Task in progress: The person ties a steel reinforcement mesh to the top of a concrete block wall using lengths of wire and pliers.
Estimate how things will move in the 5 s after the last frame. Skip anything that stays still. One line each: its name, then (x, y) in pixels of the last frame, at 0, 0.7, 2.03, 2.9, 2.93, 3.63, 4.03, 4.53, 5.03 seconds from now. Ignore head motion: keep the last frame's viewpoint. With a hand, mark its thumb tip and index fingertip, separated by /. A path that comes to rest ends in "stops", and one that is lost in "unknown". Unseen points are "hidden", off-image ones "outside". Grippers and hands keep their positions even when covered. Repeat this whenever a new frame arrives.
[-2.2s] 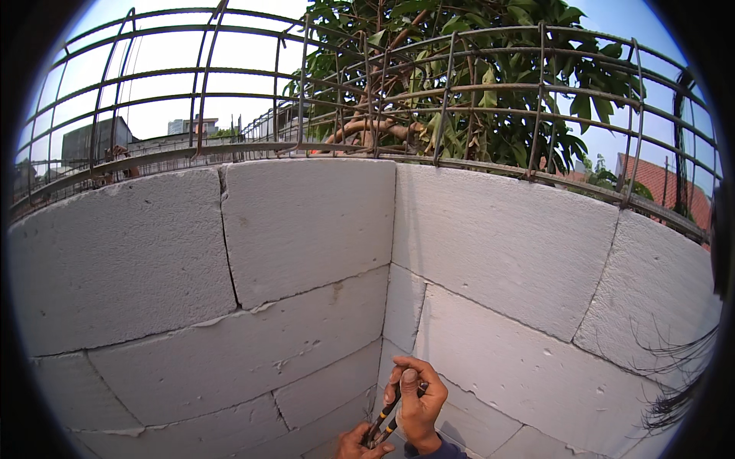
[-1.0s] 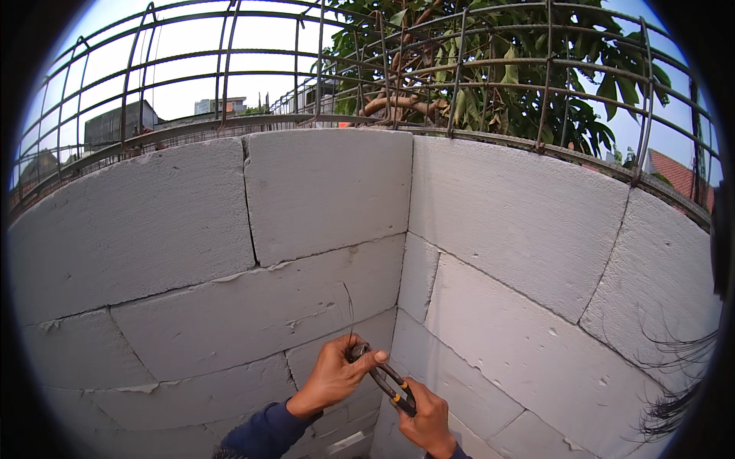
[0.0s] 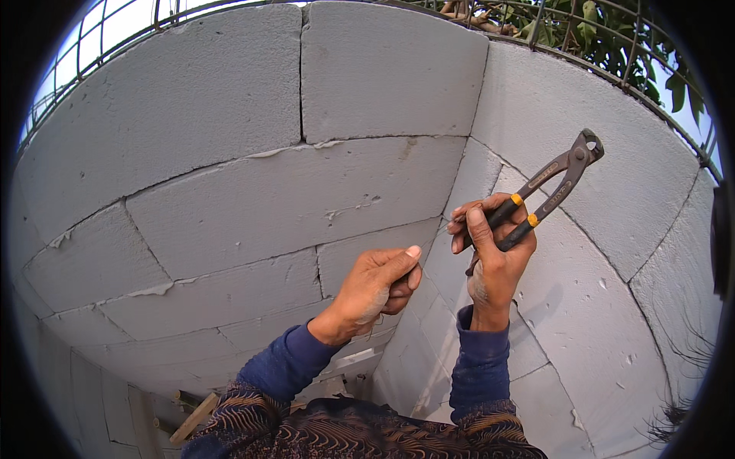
pincer pliers with black and yellow handles: (535, 202) (570, 205) hidden hidden hidden hidden hidden hidden hidden
left hand: (414, 245)/(408, 285) (387, 270)/(396, 279) unknown
right hand: (476, 207)/(486, 203) (510, 200)/(529, 195) unknown

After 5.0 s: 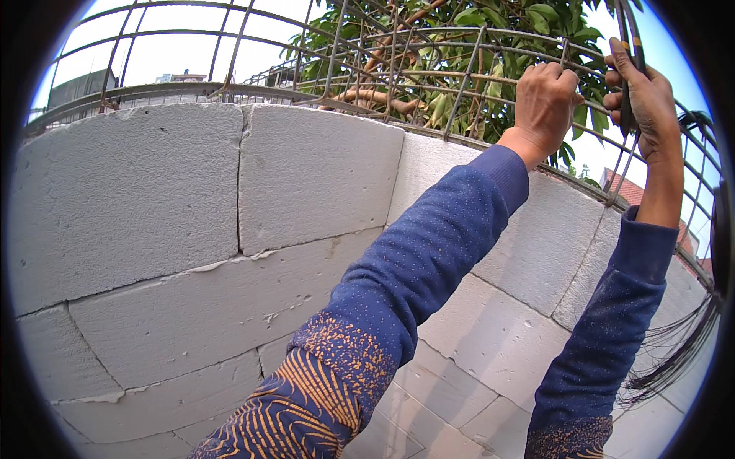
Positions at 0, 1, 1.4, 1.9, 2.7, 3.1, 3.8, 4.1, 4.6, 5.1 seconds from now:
pincer pliers with black and yellow handles: (630, 44) (637, 78) (639, 87) (599, 100) (511, 107) (521, 121) (533, 124) (534, 129) stops
left hand: (578, 95)/(569, 92) (518, 99)/(486, 75) (518, 109)/(486, 76) (394, 73)/(390, 69) (391, 120)/(362, 112) (376, 111)/(350, 110) (390, 108)/(393, 109) (392, 115)/(392, 116) (395, 116)/(393, 115) (393, 112)/(398, 113)
right hand: (605, 40)/(609, 62) (610, 74)/(604, 92) (614, 79)/(609, 101) (578, 106)/(568, 111) (529, 150)/(512, 121) (531, 160)/(522, 125) (527, 154)/(530, 124) (525, 156)/(528, 136) (526, 156)/(525, 147) (526, 159)/(525, 145)

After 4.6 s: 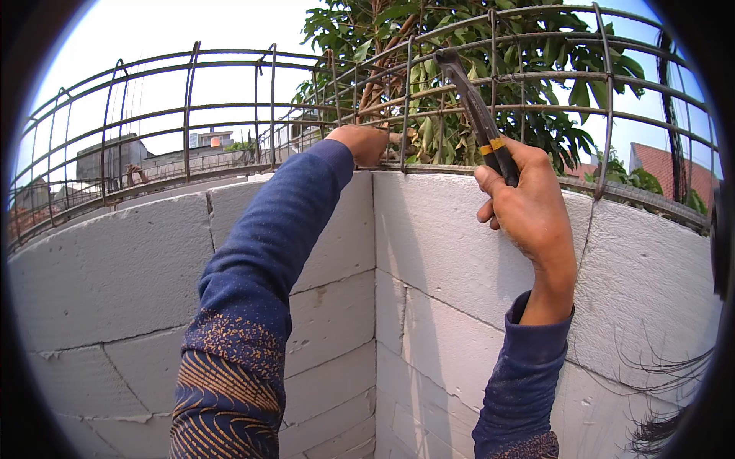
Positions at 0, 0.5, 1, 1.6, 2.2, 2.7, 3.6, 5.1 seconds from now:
pincer pliers with black and yellow handles: (486, 134) (488, 135) (485, 137) (485, 139) (488, 135) (408, 117) (386, 122) (382, 126)
left hand: (370, 157)/(370, 157) (369, 153)/(375, 153) (370, 150)/(375, 145) (367, 151)/(373, 146) (361, 147)/(374, 147) (328, 173)/(332, 163) (333, 170)/(336, 170) (336, 189)/(335, 178)
right hand: (480, 169)/(482, 158) (481, 174)/(483, 156) (481, 174)/(484, 156) (478, 174)/(483, 156) (478, 170)/(483, 161) (439, 104)/(434, 100) (397, 136)/(404, 140) (398, 106)/(397, 108)

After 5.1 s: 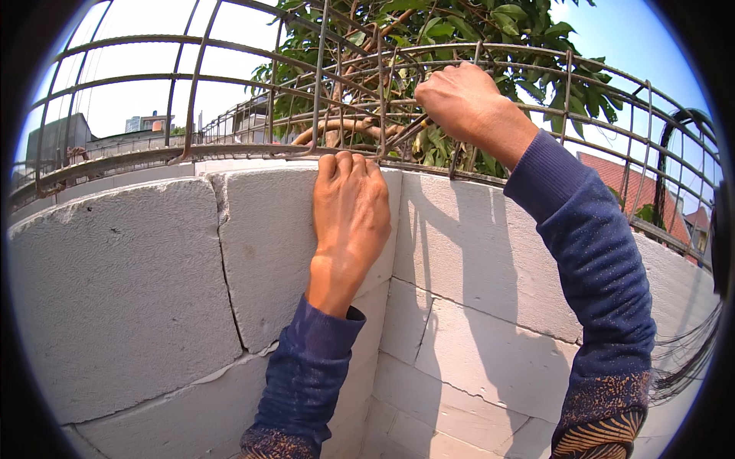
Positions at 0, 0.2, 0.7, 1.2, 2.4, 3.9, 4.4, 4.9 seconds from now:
pincer pliers with black and yellow handles: (420, 122) (470, 111) (501, 126) (468, 134) (424, 124) (423, 128) (440, 132) (479, 142)
left hand: (364, 188)/(361, 174) (362, 187)/(358, 175) (373, 198)/(361, 172) (377, 200)/(364, 174) (361, 195)/(358, 172) (369, 192)/(356, 159) (359, 187)/(358, 165) (367, 191)/(356, 164)
right hand: (445, 105)/(442, 107) (505, 93)/(496, 89) (525, 141)/(526, 141) (486, 136)/(487, 140) (442, 116)/(434, 110) (450, 119)/(444, 109) (471, 128)/(475, 132) (507, 129)/(505, 115)

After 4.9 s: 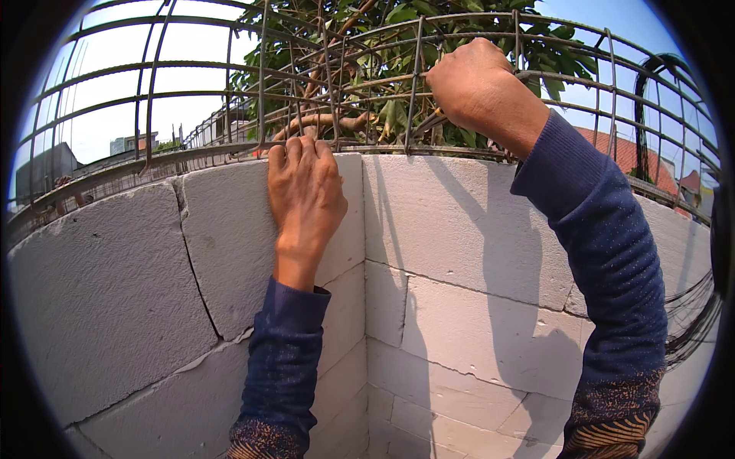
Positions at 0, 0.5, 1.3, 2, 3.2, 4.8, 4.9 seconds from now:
pincer pliers with black and yellow handles: (440, 115) (387, 109) (364, 115) (372, 86) (364, 89) (345, 69) (345, 70)
left hand: (333, 176)/(318, 151) (343, 149)/(322, 148) (308, 140)/(304, 137) (381, 87)/(378, 75) (372, 99)/(347, 76) (353, 91)/(336, 82) (354, 91)/(337, 82)
right hand: (466, 97)/(463, 85) (417, 99)/(419, 84) (394, 103)/(393, 101) (379, 60)/(370, 49) (358, 68)/(345, 53) (356, 66)/(335, 52) (355, 66)/(336, 51)

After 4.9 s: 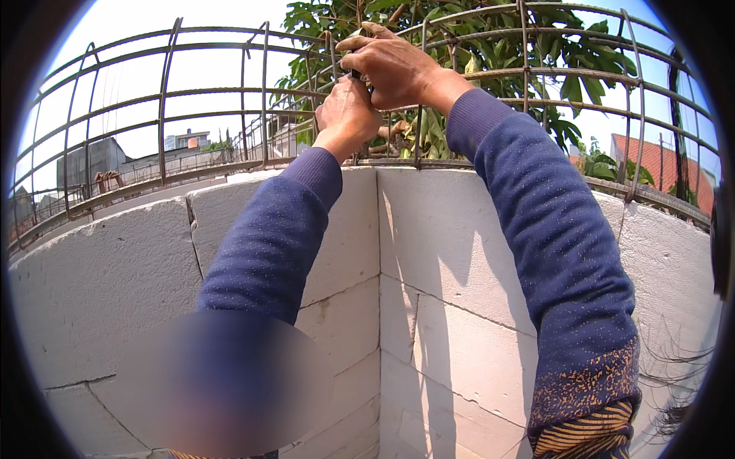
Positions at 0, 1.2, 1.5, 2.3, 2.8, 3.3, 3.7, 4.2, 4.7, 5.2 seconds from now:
pincer pliers with black and yellow handles: (361, 83) (381, 89) (375, 84) (371, 102) (386, 92) (381, 99) (379, 108) (384, 101) (381, 103) (347, 98)
left hand: (372, 103)/(357, 94) (377, 118)/(358, 93) (376, 118)/(355, 93) (383, 121)/(371, 121) (399, 113)/(390, 93) (387, 107)/(380, 94) (363, 103)/(362, 97) (368, 105)/(365, 100) (368, 106)/(366, 101) (323, 84)/(327, 85)
right hand: (369, 78)/(349, 64) (362, 30)/(354, 49) (345, 31)/(344, 47) (332, 43)/(362, 65) (362, 7)/(381, 38) (366, 14)/(367, 45) (369, 25)/(362, 28) (368, 42)/(355, 41) (351, 35)/(355, 54) (332, 63)/(358, 85)

